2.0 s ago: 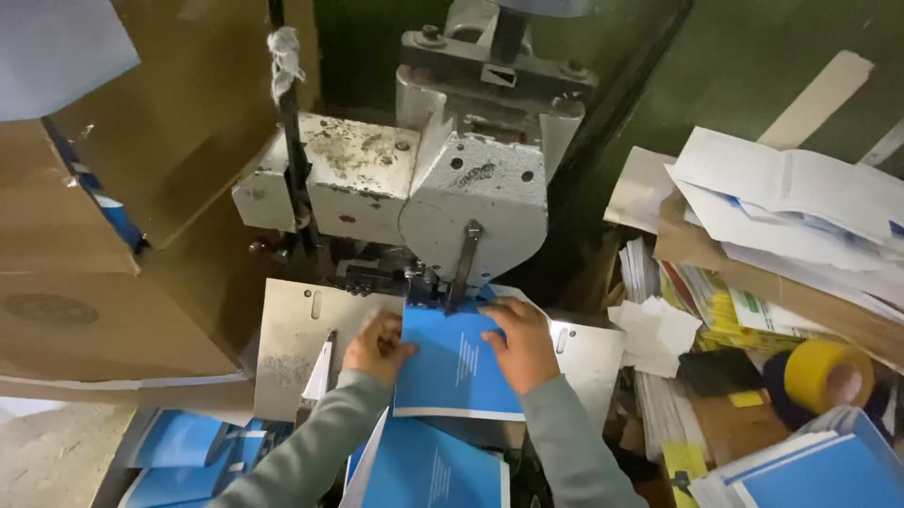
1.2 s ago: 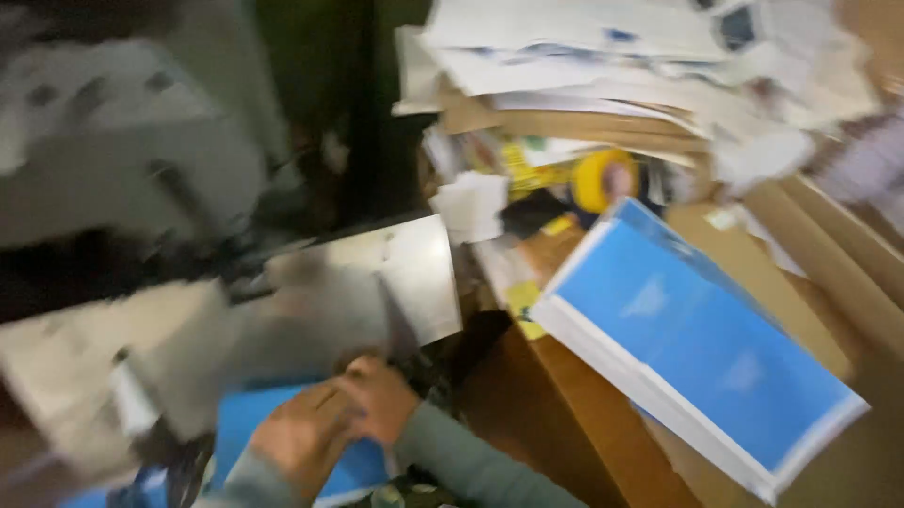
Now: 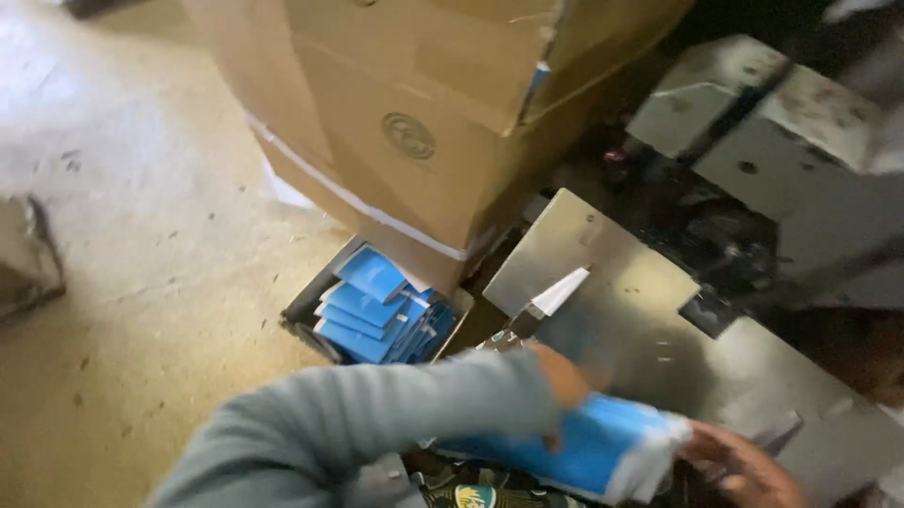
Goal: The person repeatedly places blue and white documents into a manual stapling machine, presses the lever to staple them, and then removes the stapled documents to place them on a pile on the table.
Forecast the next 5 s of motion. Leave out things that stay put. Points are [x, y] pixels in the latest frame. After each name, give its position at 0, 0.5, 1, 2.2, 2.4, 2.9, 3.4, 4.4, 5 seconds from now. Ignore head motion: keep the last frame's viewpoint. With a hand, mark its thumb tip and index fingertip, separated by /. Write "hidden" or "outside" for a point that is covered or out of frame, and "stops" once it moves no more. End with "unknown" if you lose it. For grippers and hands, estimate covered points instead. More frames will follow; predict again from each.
blue and white booklet: [593, 444] [346, 287] [401, 290] stops
stack of blue booklets: [579, 463] [360, 293] [384, 307] hidden hidden hidden hidden hidden hidden
left hand: [545, 451]/[573, 392] [330, 287]/[316, 294] [377, 329]/[337, 324] outside outside outside outside outside [818, 374]/[814, 378]
right hand: [715, 468]/[685, 425] [612, 455]/[603, 429] [620, 480]/[611, 453] outside outside unknown

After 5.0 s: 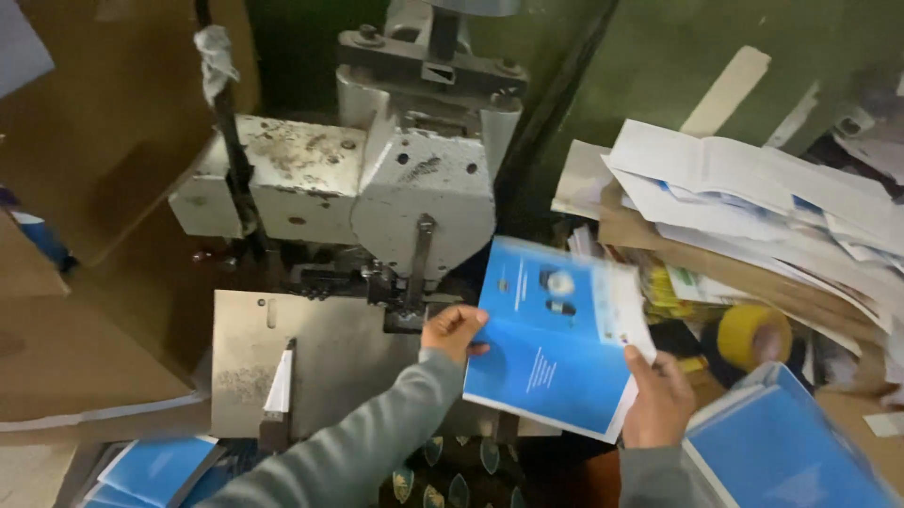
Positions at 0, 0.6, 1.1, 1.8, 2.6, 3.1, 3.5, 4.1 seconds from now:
blue and white booklet: [554, 341] [367, 348] [399, 351] [392, 368] [408, 478] stops
blue and white booklet: [784, 452] [784, 452] [784, 452] [784, 452] [784, 452] [788, 482] outside outside
left hand: [484, 316]/[483, 320] [298, 305]/[288, 309] [337, 323]/[336, 317] [358, 430]/[355, 414] [618, 443]/[663, 441] [660, 464]/[706, 446] outside outside
right hand: [634, 351]/[640, 363] [437, 306]/[438, 304] [441, 302]/[443, 306] [436, 391]/[429, 337] outside outside outside outside

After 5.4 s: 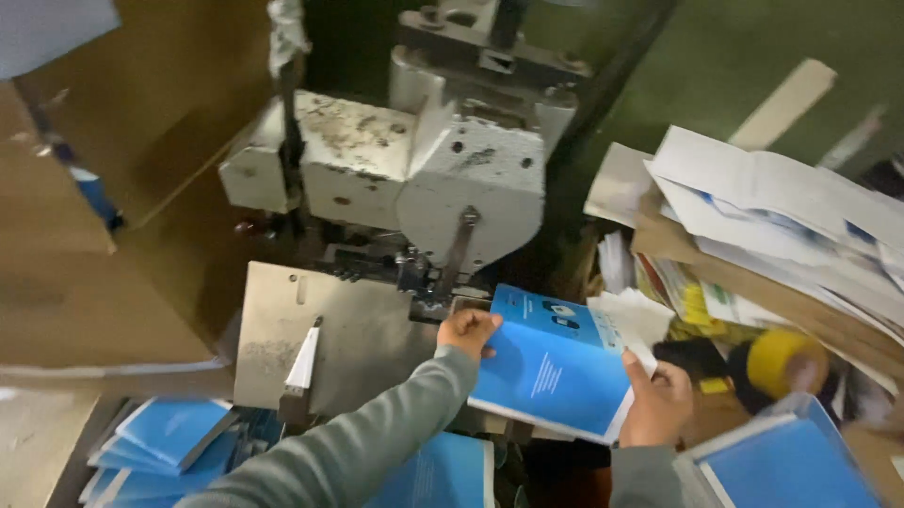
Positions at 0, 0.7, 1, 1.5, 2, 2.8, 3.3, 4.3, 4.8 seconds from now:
blue and white booklet: [558, 367] [390, 336] [428, 342] [437, 350] [388, 457] hidden hidden [417, 470] [417, 470]
blue and white booklet: outside outside outside outside outside outside outside outside [646, 494]
left hand: [498, 317]/[493, 325] [327, 284]/[311, 287] [370, 313]/[367, 302] [396, 346]/[385, 334] [344, 441]/[337, 417] outside outside outside [530, 428]/[526, 437]
right hand: [632, 353]/[646, 369] [465, 293]/[469, 300] [465, 293]/[467, 298] [462, 329]/[463, 294] [455, 470]/[444, 407] outside outside outside outside

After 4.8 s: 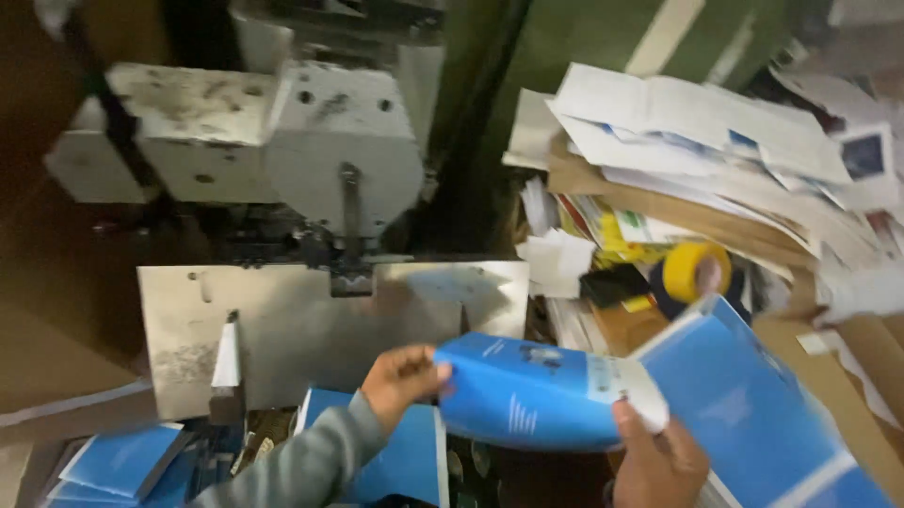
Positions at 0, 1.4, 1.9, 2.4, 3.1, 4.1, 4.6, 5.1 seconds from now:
blue and white booklet: [544, 395] [355, 317] [368, 317] [328, 433] hidden [360, 435] stops
blue and white booklet: [734, 402] [734, 402] [734, 402] [734, 402] [718, 389] outside outside [619, 495]
left hand: [447, 365]/[446, 375] [287, 298]/[282, 289] [322, 330]/[305, 321] [259, 425]/[239, 402] [598, 381]/[652, 362] [732, 497]/[741, 476] outside/[651, 504] [539, 454]/[544, 442]
right hand: [621, 399]/[622, 407] [379, 263]/[384, 266] [383, 299]/[374, 260] [379, 394]/[356, 356] outside outside outside outside/[689, 506]

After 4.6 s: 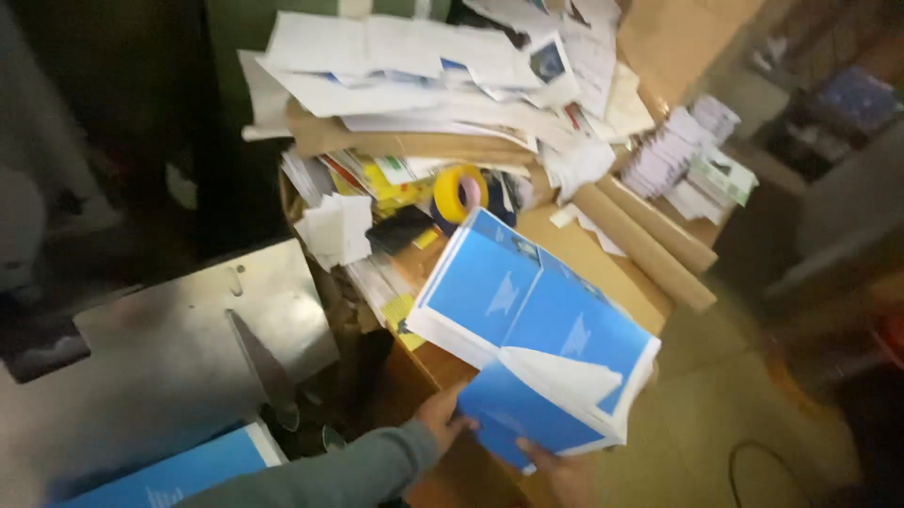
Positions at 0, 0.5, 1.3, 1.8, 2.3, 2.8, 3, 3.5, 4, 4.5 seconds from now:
blue and white booklet: [544, 406] [437, 414] [256, 307] outside [80, 374] [78, 386] outside outside hidden hidden
blue and white booklet: [582, 332] [582, 332] [582, 332] [582, 332] [582, 332] [582, 332] [582, 332] [582, 332] [580, 331] [682, 378]
left hand: [473, 417]/[477, 402] [361, 417]/[361, 404] [161, 305]/[164, 308] outside outside [36, 445]/outside outside [237, 432]/[244, 396] [501, 326]/[506, 302] [591, 350]/[613, 313]
right hand: [528, 442]/[559, 406] [476, 400]/[479, 392] [318, 253]/[342, 250] [93, 310]/[95, 305] [93, 304]/[102, 306] [123, 359]/[71, 315] [109, 417]/[69, 392] [208, 452]/[195, 410] [647, 363]/[657, 363] [732, 397]/[745, 398]

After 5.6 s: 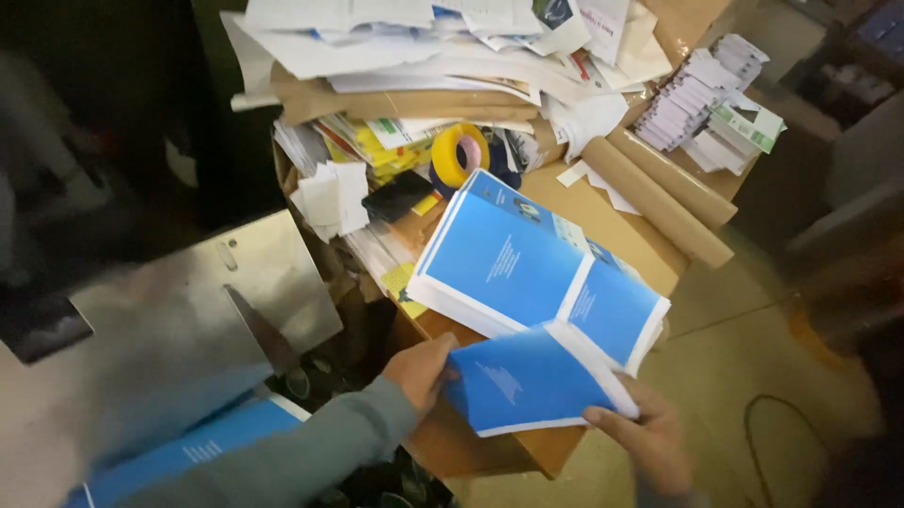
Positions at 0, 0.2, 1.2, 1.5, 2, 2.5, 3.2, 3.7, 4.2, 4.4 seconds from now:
blue and white booklet: [534, 378] [485, 392] [149, 301] [51, 331] outside outside outside outside outside outside
left hand: [455, 365]/[449, 373] [425, 388]/[425, 374] [151, 292]/[153, 301] [72, 336]/[74, 347] outside outside [40, 478]/[21, 490] [193, 478]/[211, 445] [205, 462]/[166, 415] [195, 507]/[161, 471]
right hand: [581, 411]/[587, 377] [540, 390]/[544, 392] [288, 241]/[304, 233] [238, 251]/[258, 236] [74, 294]/[81, 292] [83, 284]/[92, 288] [135, 383]/[62, 336] [194, 482]/[181, 456] [211, 420]/[215, 406] [226, 423]/[235, 417]

